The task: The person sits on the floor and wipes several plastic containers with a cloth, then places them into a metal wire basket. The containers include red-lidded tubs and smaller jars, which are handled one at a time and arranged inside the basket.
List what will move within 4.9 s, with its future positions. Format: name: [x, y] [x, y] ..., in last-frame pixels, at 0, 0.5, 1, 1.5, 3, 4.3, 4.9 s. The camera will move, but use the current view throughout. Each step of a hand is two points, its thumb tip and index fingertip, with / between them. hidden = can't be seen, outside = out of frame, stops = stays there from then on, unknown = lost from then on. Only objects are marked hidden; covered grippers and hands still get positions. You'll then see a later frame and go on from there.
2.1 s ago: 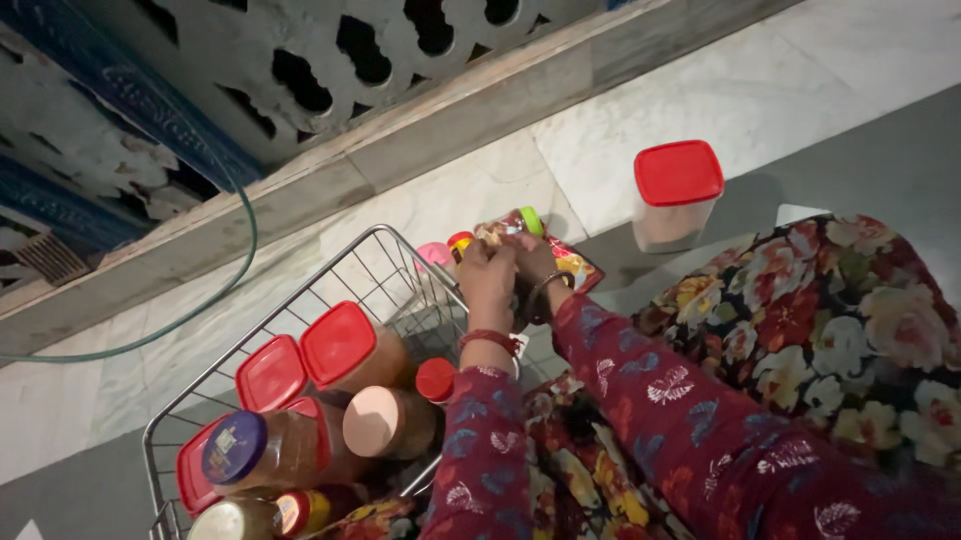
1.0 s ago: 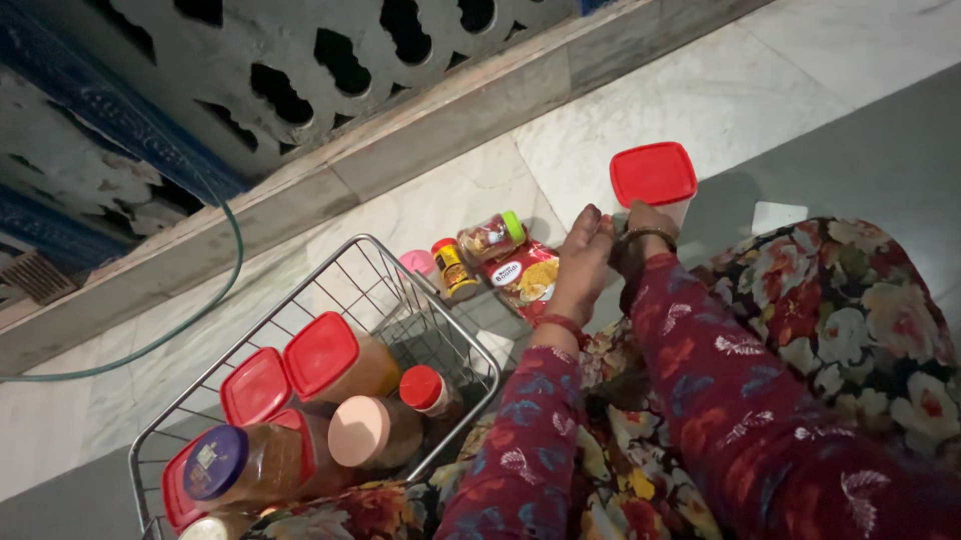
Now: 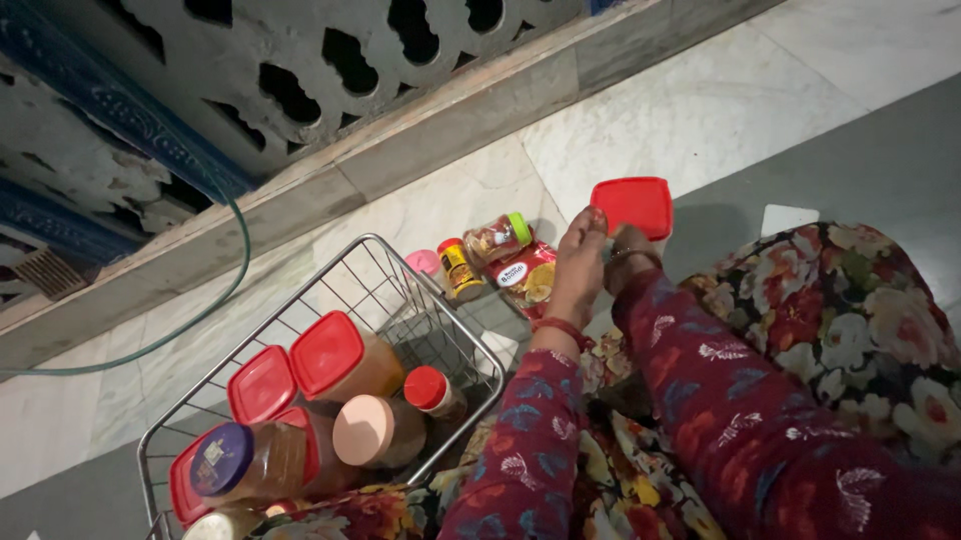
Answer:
clear tub with red lid: [631, 218] [606, 222] [544, 201] [468, 209] [385, 291] [391, 309] [377, 303]
grey-green cloth: [607, 255] [594, 254] [553, 244] [494, 258] [414, 341] hidden [413, 369]
left hand: [598, 216]/[599, 211] [577, 221]/[578, 213] [528, 231]/[519, 213] [452, 234]/[439, 227] [380, 326]/[380, 325] [402, 336]/[388, 333] [369, 355]/[376, 350]
right hand: [619, 220]/[605, 229] [606, 215]/[597, 222] [561, 220]/[553, 228] [499, 220]/[494, 232] [410, 305]/[411, 310] [397, 318]/[404, 328] [397, 329]/[402, 333]

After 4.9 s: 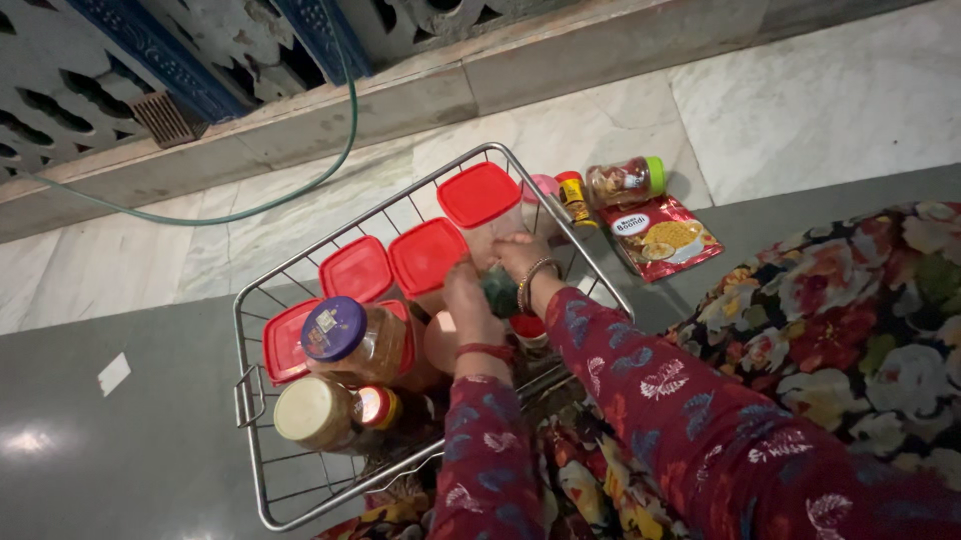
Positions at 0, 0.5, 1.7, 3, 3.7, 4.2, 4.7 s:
clear tub with red lid: [485, 212] [492, 217] [485, 211] [481, 209] [410, 242] stops
grey-green cloth: [499, 288] [496, 283] [512, 270] [520, 273] [542, 222] [553, 225] [531, 226]
metal wire basket: [420, 333] [420, 333] [420, 333] [420, 333] [420, 333] [417, 328] [393, 330]
left hand: [467, 262]/[473, 259] [457, 261]/[453, 249] [489, 256]/[471, 242] [484, 259]/[468, 227] [534, 245]/[516, 223] [562, 230]/[548, 216] [538, 238]/[519, 206]
right hand: [492, 245]/[496, 250] [490, 235]/[493, 235] [506, 228]/[506, 213] [514, 235]/[505, 222] [549, 185]/[569, 188] [572, 202]/[574, 213] [535, 208]/[536, 194]

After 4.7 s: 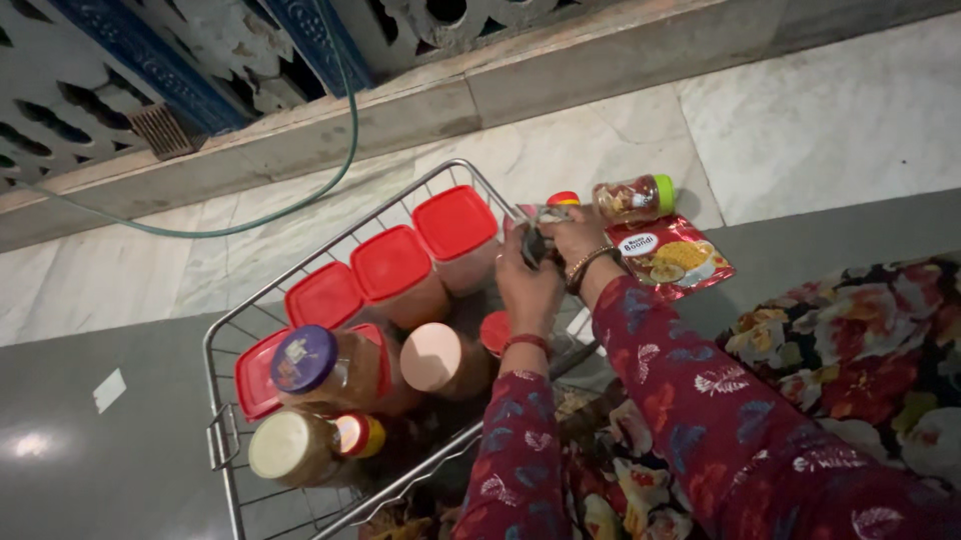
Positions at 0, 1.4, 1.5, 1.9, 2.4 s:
grey-green cloth: [536, 243] [557, 263] [560, 265] [560, 270] [563, 280]
metal wire basket: [390, 353] [344, 366] stops
left hand: [542, 259]/[524, 225] [542, 240]/[534, 231] [543, 242]/[535, 233] [545, 245]/[547, 236] [547, 247]/[544, 233]
right hand: [541, 225]/[542, 210] [545, 235]/[551, 204] [538, 225]/[563, 193] [539, 230]/[569, 200] [545, 250]/[552, 223]

